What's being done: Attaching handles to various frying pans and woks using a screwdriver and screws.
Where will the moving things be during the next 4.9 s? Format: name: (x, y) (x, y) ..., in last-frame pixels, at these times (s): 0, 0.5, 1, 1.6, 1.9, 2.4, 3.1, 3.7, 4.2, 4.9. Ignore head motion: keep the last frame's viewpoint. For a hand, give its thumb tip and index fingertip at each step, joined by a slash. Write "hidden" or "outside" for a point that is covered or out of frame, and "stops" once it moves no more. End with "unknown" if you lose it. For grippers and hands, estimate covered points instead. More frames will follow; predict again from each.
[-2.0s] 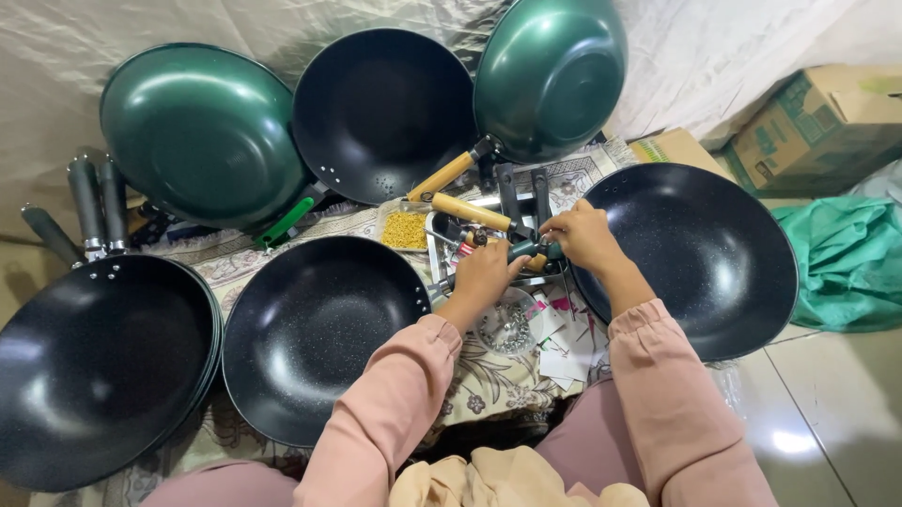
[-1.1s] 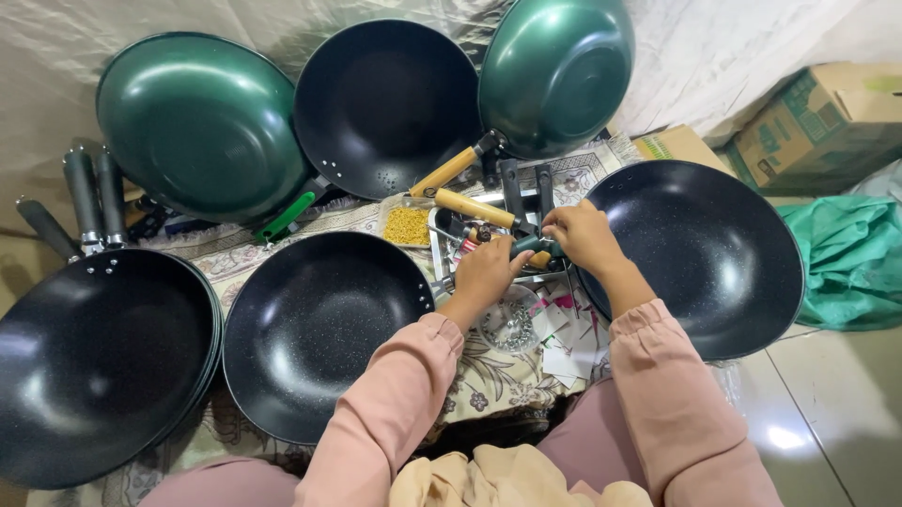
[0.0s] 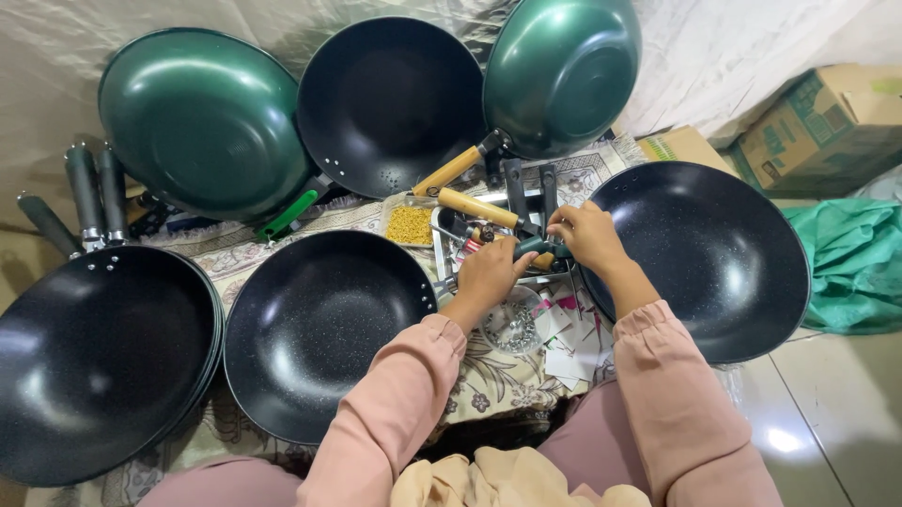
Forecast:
right hand: (551, 230)/(555, 228) (552, 241)/(554, 235) (551, 251)/(555, 232) (550, 233)/(554, 236) (549, 232)/(553, 228) (558, 248)/(558, 238) (553, 237)/(556, 230) (550, 234)/(552, 234) (550, 249)/(553, 232) (550, 234)/(552, 228)

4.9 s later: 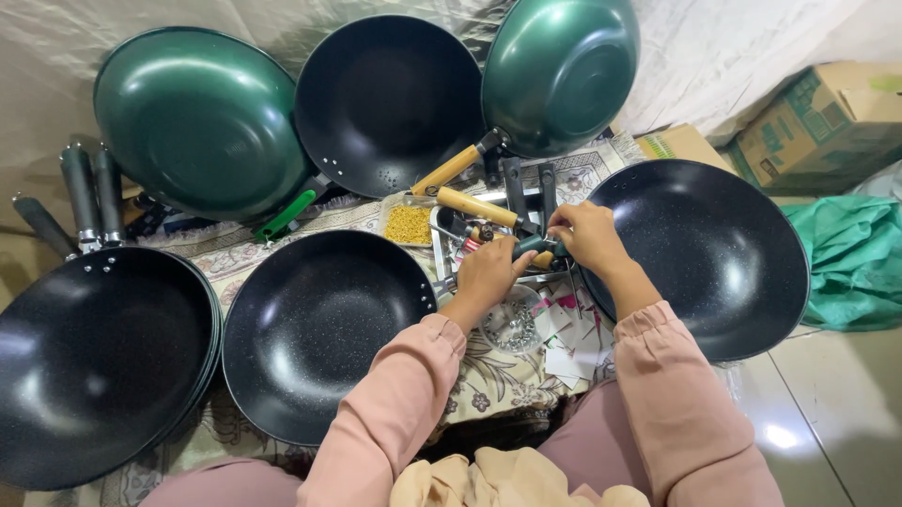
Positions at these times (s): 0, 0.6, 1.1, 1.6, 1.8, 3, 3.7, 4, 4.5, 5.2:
right hand: (549, 233)/(552, 226) (556, 248)/(555, 234) (550, 233)/(551, 230) (547, 236)/(552, 233) (556, 249)/(553, 237) (554, 252)/(556, 233) (553, 242)/(554, 237) (547, 236)/(546, 222) (549, 253)/(553, 233) (559, 235)/(558, 233)

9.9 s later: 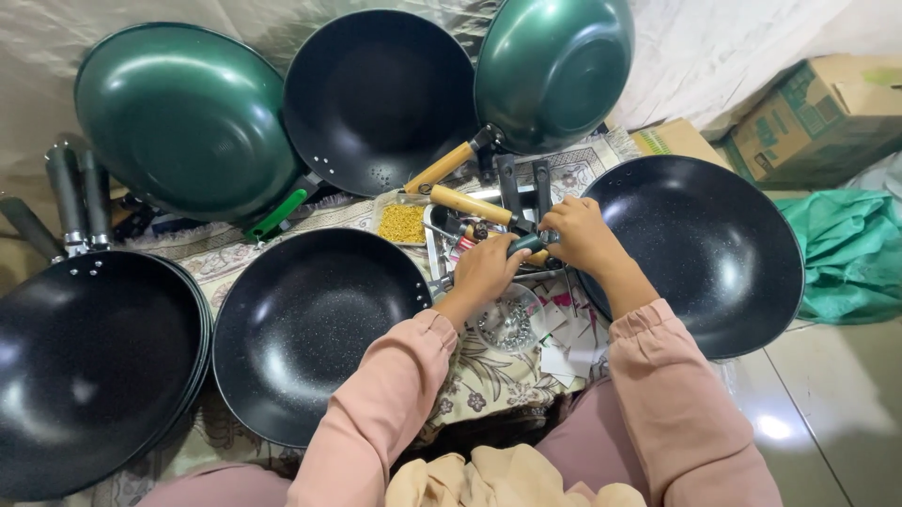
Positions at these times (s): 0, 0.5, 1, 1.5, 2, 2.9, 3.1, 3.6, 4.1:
left hand: (526, 251)/(516, 242) (525, 250)/(516, 243) (523, 249)/(514, 241) (523, 274)/(519, 232) (483, 282)/(460, 267) (485, 275)/(460, 266) stops
right hand: (553, 248)/(546, 233) (554, 245)/(545, 233) (541, 231)/(546, 232) (544, 230)/(547, 233) (541, 240)/(538, 225) (535, 244)/(535, 231) (543, 226)/(532, 221) (540, 222)/(539, 219) (535, 246)/(531, 218)

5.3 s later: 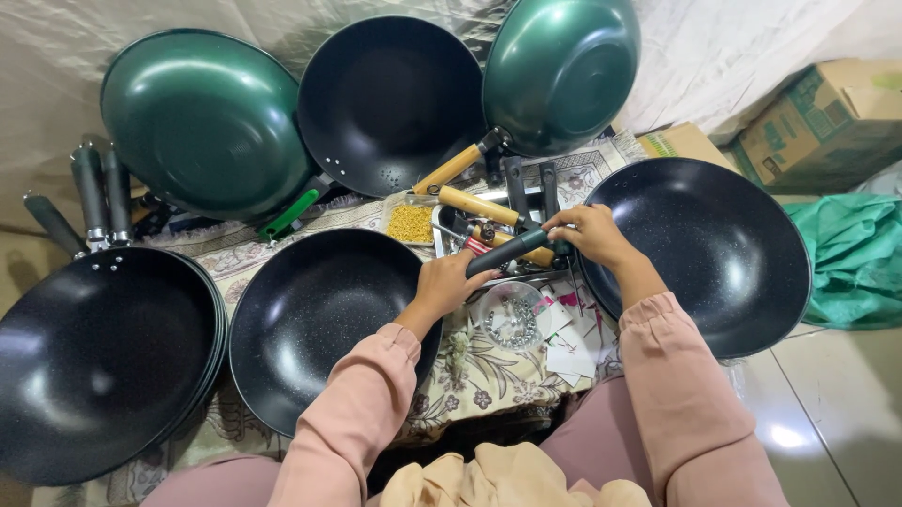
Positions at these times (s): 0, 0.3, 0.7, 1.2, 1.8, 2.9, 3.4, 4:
left hand: (494, 275)/(469, 271) (495, 275)/(470, 271) (494, 275)/(469, 271) (500, 280)/(477, 260) (533, 258)/(520, 240) stops

